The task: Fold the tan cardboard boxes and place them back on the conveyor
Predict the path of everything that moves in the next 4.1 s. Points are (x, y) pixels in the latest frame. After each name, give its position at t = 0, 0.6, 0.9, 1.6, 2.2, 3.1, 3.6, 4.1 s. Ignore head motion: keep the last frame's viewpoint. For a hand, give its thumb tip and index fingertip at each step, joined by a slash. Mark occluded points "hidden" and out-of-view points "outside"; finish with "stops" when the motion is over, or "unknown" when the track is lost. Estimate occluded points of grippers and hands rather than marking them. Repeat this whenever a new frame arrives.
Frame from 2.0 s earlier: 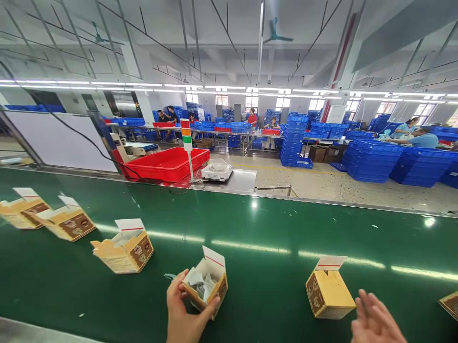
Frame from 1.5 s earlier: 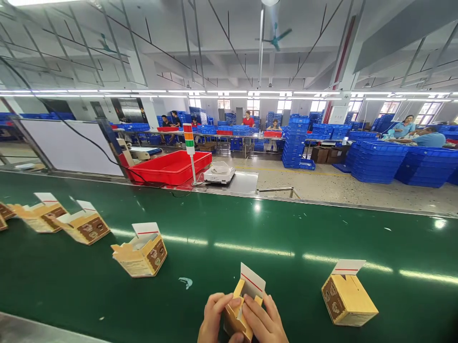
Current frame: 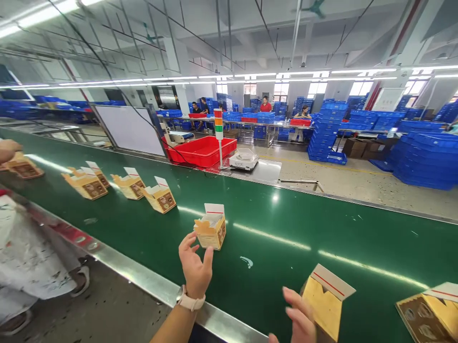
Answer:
tan cardboard box: (210, 230) (226, 226) (233, 230) (249, 241) (281, 251) stops
tan cardboard box: (160, 197) (160, 197) (160, 197) (160, 197) (160, 197) (219, 239) (238, 247) (252, 257)
left hand: (210, 246)/(195, 239) (225, 231)/(230, 223) (238, 232)/(241, 236) (256, 233)/(255, 228) (208, 219)/(179, 211) (226, 257)/(224, 237) (239, 241)/(233, 237) (261, 257)/(261, 242)
right hand: (279, 324)/(287, 313) (224, 238)/(224, 224) (232, 237)/(234, 239) (256, 235)/(258, 225) (287, 245)/(297, 238) (227, 263)/(228, 240) (247, 247)/(253, 247) (262, 252)/(266, 244)

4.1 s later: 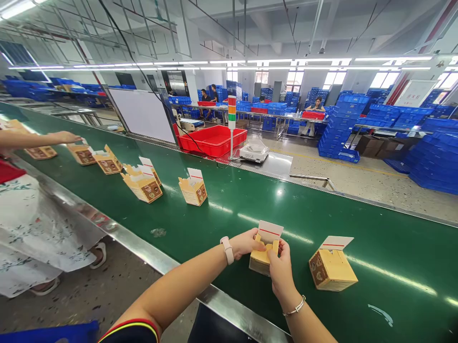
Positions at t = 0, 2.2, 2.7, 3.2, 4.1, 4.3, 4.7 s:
tan cardboard box: (264, 252) (418, 322) stops
tan cardboard box: (193, 190) (270, 261) (339, 294) stops
tan cardboard box: (143, 185) (143, 185) (143, 185) (221, 227) (263, 273) (266, 277) (284, 281)
tan cardboard box: (151, 174) (151, 174) (151, 174) (151, 174) (151, 174) (151, 174) (208, 199)
left hand: (271, 252)/(270, 237) (268, 248)/(263, 238) (224, 205)/(212, 202) (229, 234)/(212, 220) (263, 268)/(263, 248) (267, 267)/(266, 250) (216, 202)/(192, 192)
right hand: (270, 246)/(274, 239) (276, 252)/(283, 246) (308, 281)/(322, 282) (249, 288)/(246, 267) (267, 264)/(272, 256) (270, 263)/(276, 256) outside/(225, 324)

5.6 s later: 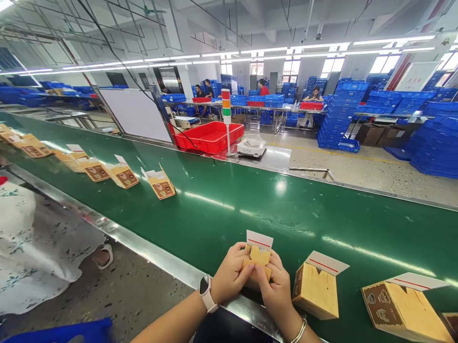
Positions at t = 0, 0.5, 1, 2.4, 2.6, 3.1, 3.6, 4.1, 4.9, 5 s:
tan cardboard box: (317, 289) (317, 289) (317, 289) outside hidden hidden hidden hidden hidden hidden
tan cardboard box: (258, 260) (274, 270) (300, 277) (413, 330) (405, 312) stops
tan cardboard box: (160, 183) (160, 183) (160, 183) (160, 183) (160, 183) (160, 183) (263, 230) (319, 267) (346, 289) (361, 297)
left hand: (254, 266)/(257, 273) (277, 269)/(275, 251) (289, 280)/(285, 261) (343, 332)/(336, 276) outside/(333, 272) (211, 206)/(185, 193) (259, 239)/(244, 221) (282, 278)/(289, 257) (309, 287)/(313, 286) (314, 291)/(316, 284)
right hand: (258, 264)/(251, 270) (275, 270)/(280, 256) (291, 296)/(302, 281) outside outside unknown

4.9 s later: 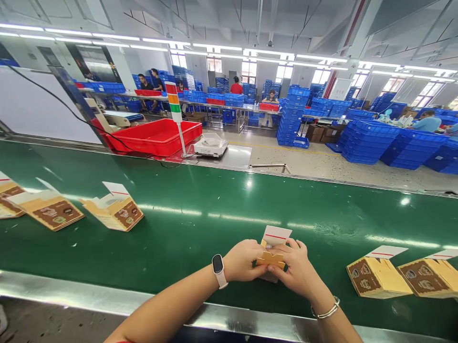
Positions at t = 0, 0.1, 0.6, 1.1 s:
tan cardboard box: (273, 257) (280, 260) (300, 261) (308, 265)
left hand: (269, 267)/(273, 264) (273, 268)/(275, 262) (286, 255)/(279, 257) (297, 262)/(294, 248)
right hand: (264, 266)/(262, 257) (267, 268)/(265, 264) (294, 254)/(301, 256) (307, 257)/(314, 251)

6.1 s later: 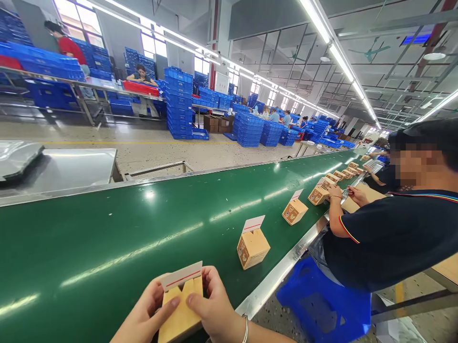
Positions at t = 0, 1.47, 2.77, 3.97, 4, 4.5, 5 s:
tan cardboard box: (180, 305) (229, 254) (229, 254) hidden hidden hidden hidden
tan cardboard box: hidden outside (151, 263) (194, 237) stops
tan cardboard box: hidden hidden hidden hidden hidden outside (127, 313)
left hand: (176, 292)/(172, 281) outside (168, 255)/(166, 265) unknown
right hand: (183, 302)/(193, 279) (158, 342)/outside (170, 241)/(179, 252) (180, 280)/(190, 264) (173, 287)/(179, 271) outside/(104, 327) unknown

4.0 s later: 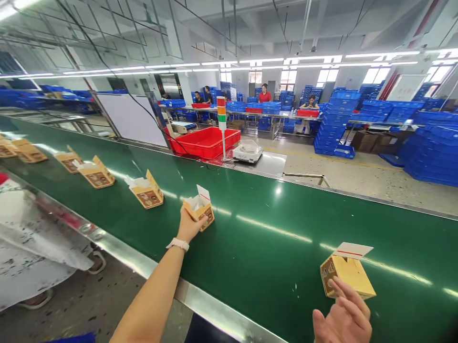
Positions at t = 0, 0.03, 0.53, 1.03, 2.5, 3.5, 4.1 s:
tan cardboard box: (198, 211) (203, 212) (274, 281) (288, 286) outside stops
tan cardboard box: (147, 191) (147, 191) (147, 191) (147, 191) (234, 241) (289, 303) (331, 291)
left hand: (208, 214)/(191, 200) (213, 217)/(197, 204) (275, 319)/(269, 272) (280, 278)/(275, 250) (254, 259)/(234, 236) (283, 294)/(287, 274) (243, 253)/(240, 249)
right hand: (319, 303)/(336, 299) (312, 302)/(324, 295) (261, 310)/(269, 278) unknown

